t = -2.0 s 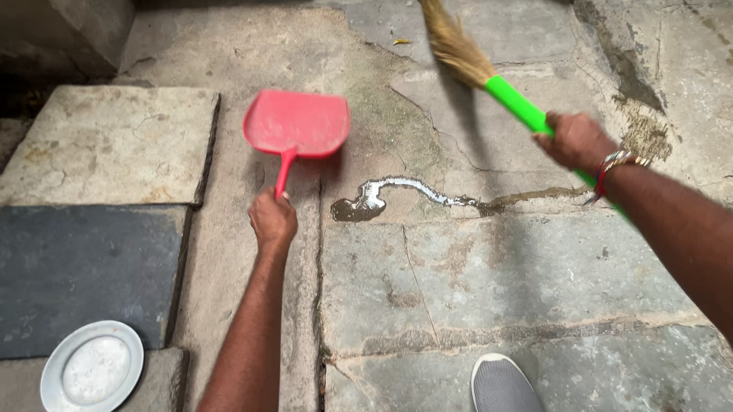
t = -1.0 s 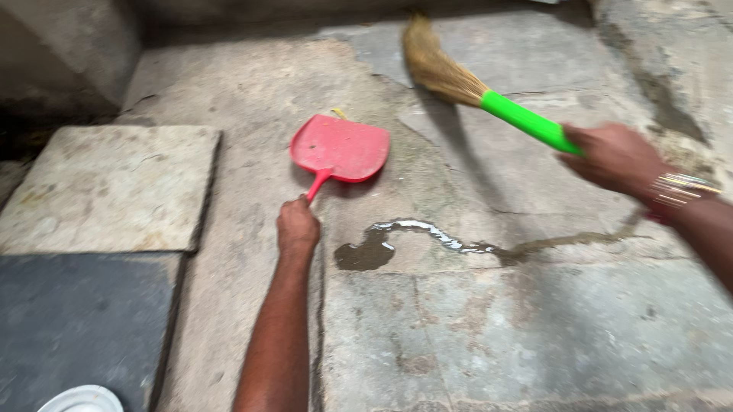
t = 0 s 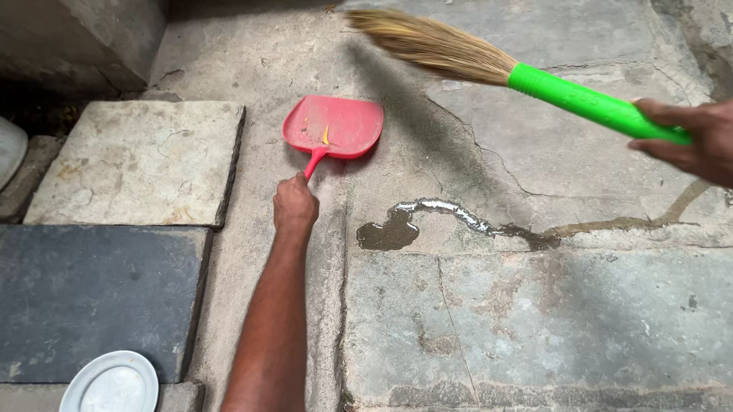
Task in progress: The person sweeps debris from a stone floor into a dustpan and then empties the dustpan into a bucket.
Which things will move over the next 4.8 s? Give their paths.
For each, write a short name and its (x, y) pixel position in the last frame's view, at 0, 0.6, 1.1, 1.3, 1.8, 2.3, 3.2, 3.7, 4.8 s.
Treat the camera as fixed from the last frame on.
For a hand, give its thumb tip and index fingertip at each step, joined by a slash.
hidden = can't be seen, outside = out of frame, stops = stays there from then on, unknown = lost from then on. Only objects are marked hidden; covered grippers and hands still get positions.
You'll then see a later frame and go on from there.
red plastic dustpan: (332, 130) (309, 166) (283, 174) (284, 175) (277, 175) (279, 179) (279, 183) (273, 193) (272, 206)
grass broom with green handle: (533, 82) (544, 122) (468, 36) (415, 24) (421, 121) (437, 148) (478, 119) (485, 129) (476, 193)
small yellow leaf: (325, 136) (298, 175) (266, 187) (267, 187) (258, 190) (265, 192) (258, 200) (255, 210) (252, 226)
left hand: (302, 177)/(305, 180) (276, 227)/(278, 218) (265, 237)/(264, 229) (266, 238)/(265, 230) (265, 239)/(263, 232) (267, 236)/(266, 233) (260, 242)/(257, 244) (256, 257)/(258, 250) (241, 272)/(245, 260)
right hand: (624, 148)/(618, 107) (661, 195)/(652, 150) (579, 98)/(580, 73) (494, 66)/(510, 31) (568, 174)/(545, 133) (585, 210)/(580, 168) (543, 160)/(550, 143) (600, 199)/(603, 177) (578, 246)/(575, 209)

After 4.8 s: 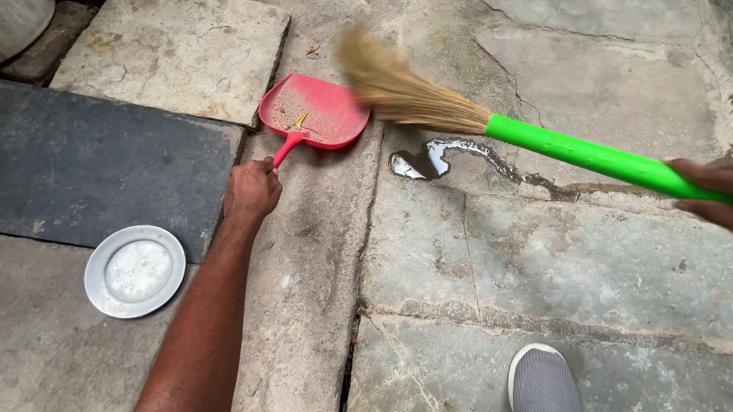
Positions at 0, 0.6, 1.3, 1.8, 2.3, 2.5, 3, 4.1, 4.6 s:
red plastic dustpan: (312, 114) (313, 109) (313, 112) (313, 97) (253, 65) (193, 21) outside outside outside
grass broom with green handle: (515, 132) (433, 85) (526, 95) (487, 59) (465, 96) outside outside hidden outside
small yellow leaf: (301, 120) (303, 115) (300, 115) (299, 102) (241, 73) (181, 30) outside outside hidden
left hand: (272, 173)/(276, 164) (287, 165)/(282, 166) (284, 169)/(278, 167) (283, 163)/(277, 162) (236, 148)/(233, 151) (193, 119)/(190, 124) outside outside outside
right hand: (604, 187)/(606, 157) (477, 156)/(490, 124) (557, 168)/(563, 164) (570, 209)/(573, 163) (528, 192)/(527, 176) (453, 74)/(457, 82) outside unknown

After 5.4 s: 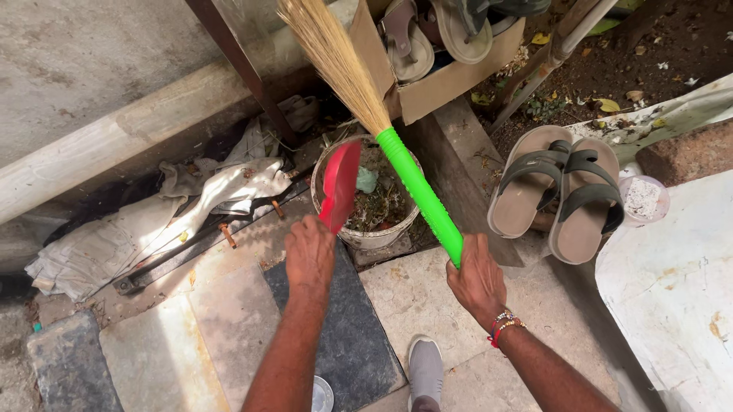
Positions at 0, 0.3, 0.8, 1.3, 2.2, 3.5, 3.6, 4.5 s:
red plastic dustpan: (340, 187) (331, 179) (314, 211) (228, 331) (183, 408) outside outside (225, 377)
grass broom with green handle: (396, 151) (407, 144) (439, 204) (391, 363) (332, 350) (265, 410) (278, 356) (281, 398)
left hand: (310, 242)/(306, 234) (302, 247)/(296, 236) (298, 286)/(295, 282) outside/(247, 411) outside outside outside outside
right hand: (453, 263)/(463, 245) (456, 267)/(465, 246) (482, 334)/(490, 310) outside outside/(385, 393) outside/(324, 401) (329, 411)/(343, 388) outside

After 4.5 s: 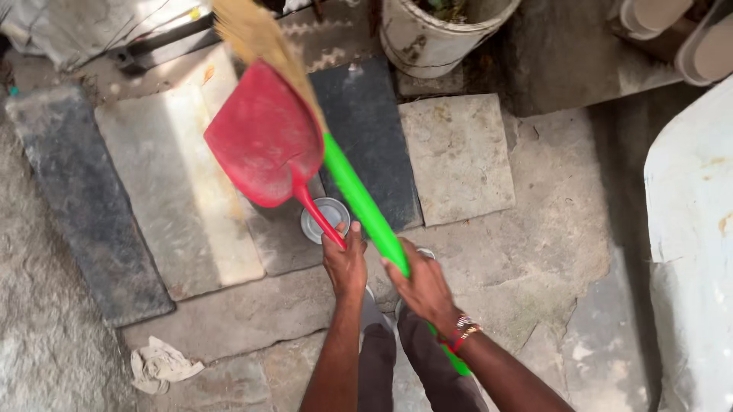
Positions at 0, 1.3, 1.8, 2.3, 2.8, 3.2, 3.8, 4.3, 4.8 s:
red plastic dustpan: (269, 140) (188, 227) (222, 237) (226, 208) (245, 222) (356, 259) (514, 348) outside (574, 356)
grass broom with green handle: (338, 164) (231, 236) (260, 257) (269, 249) (294, 257) (380, 309) (496, 392) outside (571, 385)
small round metal plate: (325, 220) (325, 220) (330, 216) (329, 213) (392, 242) (535, 331) outside outside outside
left hand: (354, 225)/(342, 223) (247, 293)/(231, 296) (269, 292)/(256, 292) (278, 288)/(264, 287) (307, 311)/(288, 302) (371, 365)/(355, 356) outside outside outside
right hand: (387, 256)/(393, 235) (374, 251)/(380, 246) (355, 212)/(365, 212) (357, 211)/(364, 210) (422, 245)/(429, 243) (542, 334)/(549, 334) outside outside outside

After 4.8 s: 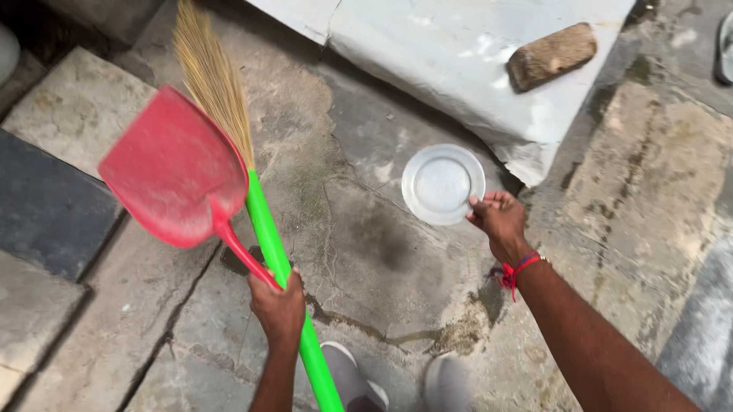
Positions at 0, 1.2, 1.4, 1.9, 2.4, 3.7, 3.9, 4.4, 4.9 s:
red plastic dustpan: (180, 172) (275, 208) (290, 203) (314, 164) (207, 313) (137, 324) (38, 331) outside outside
grass broom with green handle: (257, 200) (318, 206) (345, 221) (372, 209) (282, 152) (262, 222) (284, 269) outside outside
small round metal plate: (443, 184) (411, 147) stops
left hand: (294, 274)/(270, 276) (345, 237)/(329, 239) (377, 250)/(364, 258) (366, 252)/(357, 257) (295, 380)/(296, 384) (246, 381)/(248, 390) (158, 396)/(166, 400) outside outside
right hand: (471, 200)/(482, 200) (432, 179)/(434, 185) (427, 251)/(420, 251) (410, 273)/(413, 270) (326, 209)/(341, 221) (318, 307)/(337, 304) (307, 317)/(331, 322) outside outside

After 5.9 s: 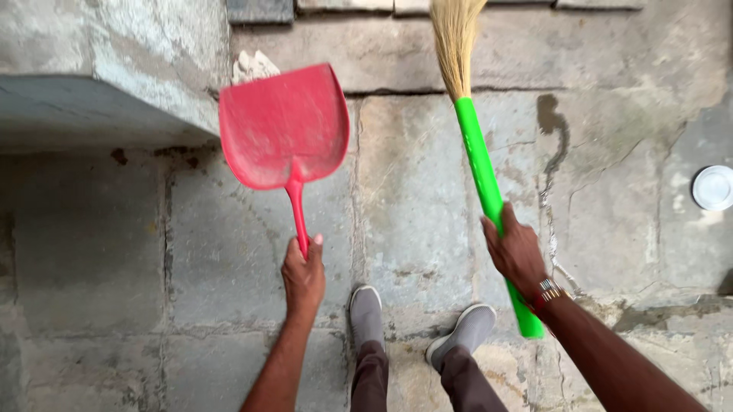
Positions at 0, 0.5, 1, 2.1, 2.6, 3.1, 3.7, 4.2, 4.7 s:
red plastic dustpan: (285, 132) (330, 100) (378, 90) (399, 115) (401, 168) (393, 205) outside outside outside
grass broom with green handle: (470, 124) (485, 138) (495, 187) (497, 171) (534, 183) (477, 211) (228, 407) outside outside
left hand: (318, 236)/(312, 247) (354, 216)/(347, 229) (408, 196)/(395, 212) (415, 202)/(408, 210) (425, 260)/(419, 272) (431, 286)/(428, 291) outside outside outside
right hand: (480, 225)/(497, 214) (506, 216)/(522, 200) (531, 253)/(544, 237) (506, 237)/(511, 238) (542, 290)/(551, 276) (495, 320)/(498, 322) outside outside outside

